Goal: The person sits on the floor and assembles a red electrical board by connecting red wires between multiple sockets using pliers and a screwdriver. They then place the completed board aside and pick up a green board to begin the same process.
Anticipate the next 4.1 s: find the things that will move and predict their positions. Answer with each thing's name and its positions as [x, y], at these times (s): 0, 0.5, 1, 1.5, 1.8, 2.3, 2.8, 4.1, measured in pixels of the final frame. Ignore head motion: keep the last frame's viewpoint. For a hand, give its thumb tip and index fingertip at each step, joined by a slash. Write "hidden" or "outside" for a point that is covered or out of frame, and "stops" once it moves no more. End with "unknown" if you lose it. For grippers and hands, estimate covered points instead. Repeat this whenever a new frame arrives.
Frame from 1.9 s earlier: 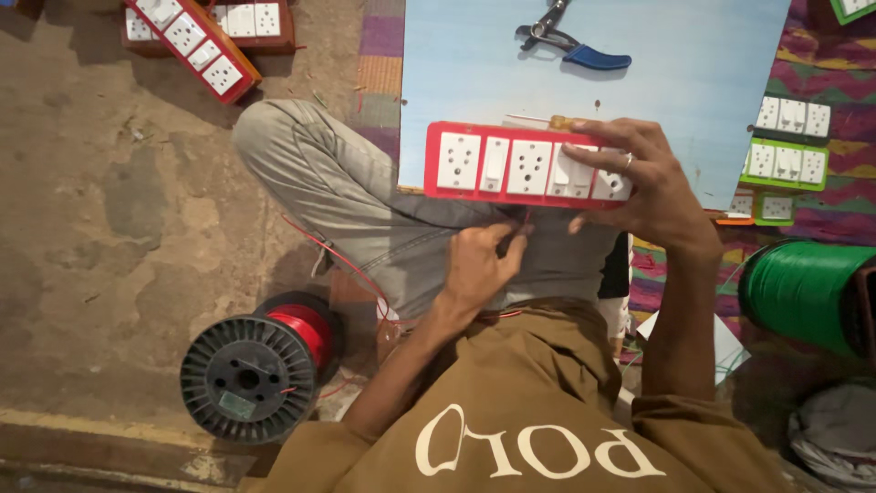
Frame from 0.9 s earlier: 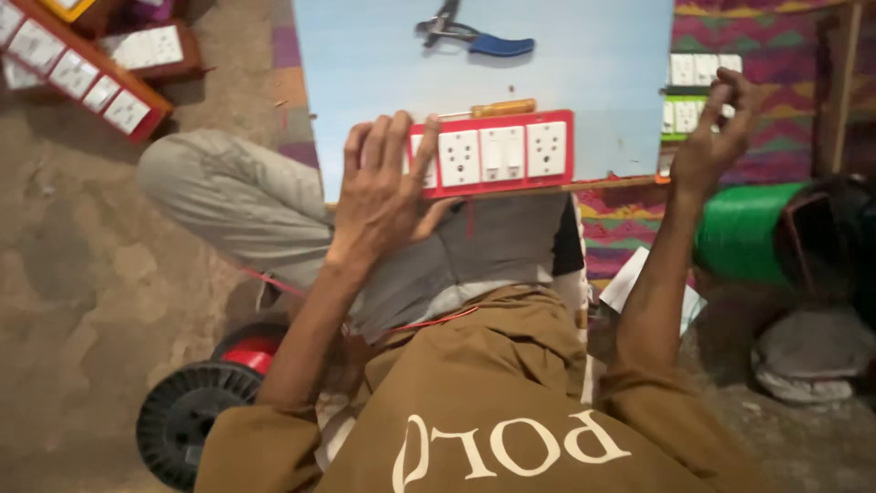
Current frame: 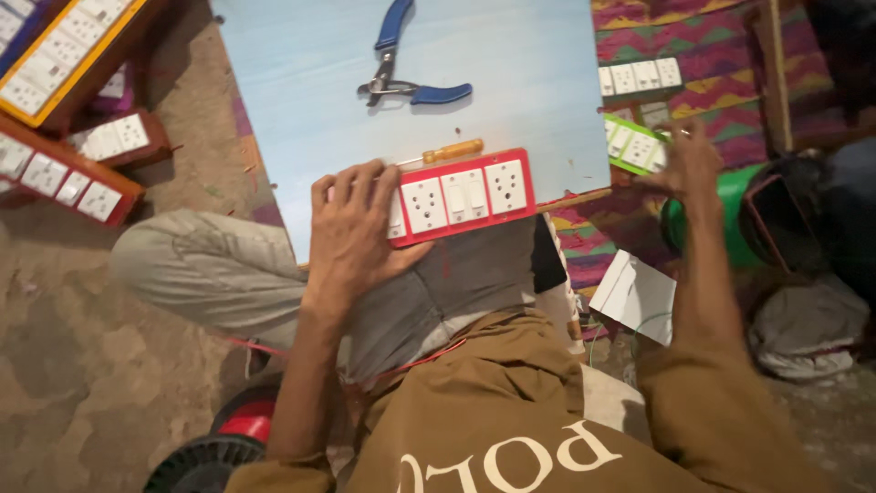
red switchboard with white sockets: [431, 203] [426, 133] [238, 164] [79, 362] [99, 329] outside [38, 176] [38, 176]
green switchboard faceplate with white sockets: [638, 148] [684, 116] [452, 175] [429, 201] [428, 204] [434, 210] [413, 236] [411, 247]
wooden switchboard box base: [632, 164] [649, 138] [459, 189] [429, 219] [427, 222] [434, 229] [414, 260] [413, 275]
left hand: [431, 243]/[395, 167] [434, 172]/[383, 131] [185, 182]/[194, 144] [59, 367]/[54, 362] [85, 332]/[65, 345] [21, 194]/outside [395, 285]/[346, 223] [386, 287]/[339, 230]
right hand: [624, 178]/[661, 111] [622, 156]/[696, 118] [431, 234]/[505, 157] [447, 224]/[487, 180] [457, 211]/[493, 159] [458, 225]/[507, 152] [466, 270]/[487, 176] [476, 273]/[494, 184]

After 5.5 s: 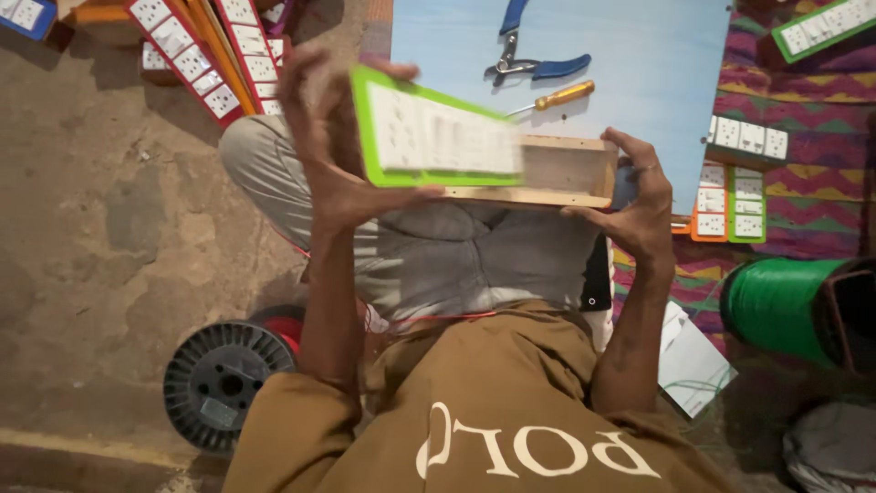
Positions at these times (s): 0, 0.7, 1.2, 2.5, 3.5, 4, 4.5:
green switchboard faceplate with white sockets: [438, 134] [422, 69] [312, 79] [495, 161] [503, 160] stops
wooden switchboard box base: [527, 171] [515, 183] [507, 167] hidden hidden hidden hidden
left hand: [440, 189]/[324, 62] [483, 119]/[416, 5] [343, 90]/[213, 12] [553, 203]/[593, 108] [466, 200]/[427, 114] stops
right hand: [559, 215]/[610, 134] [561, 220]/[605, 140] [469, 180]/[419, 165] [707, 167]/[706, 167] [555, 164]/[557, 155] [522, 175]/[533, 139] [461, 172]/[471, 144]

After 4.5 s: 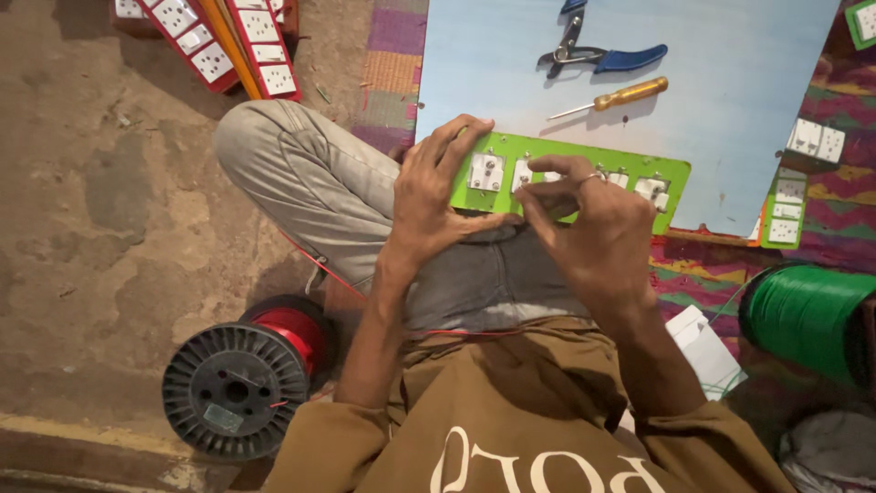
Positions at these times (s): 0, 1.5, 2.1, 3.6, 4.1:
left hand: [512, 220]/[484, 123] [525, 206]/[501, 114] [528, 211]/[500, 111] [511, 219]/[475, 120] [508, 221]/[475, 123]
right hand: [520, 196]/[535, 165] [688, 186]/[712, 150] [706, 215]/[725, 220] [624, 192]/[630, 184] [611, 192]/[623, 191]

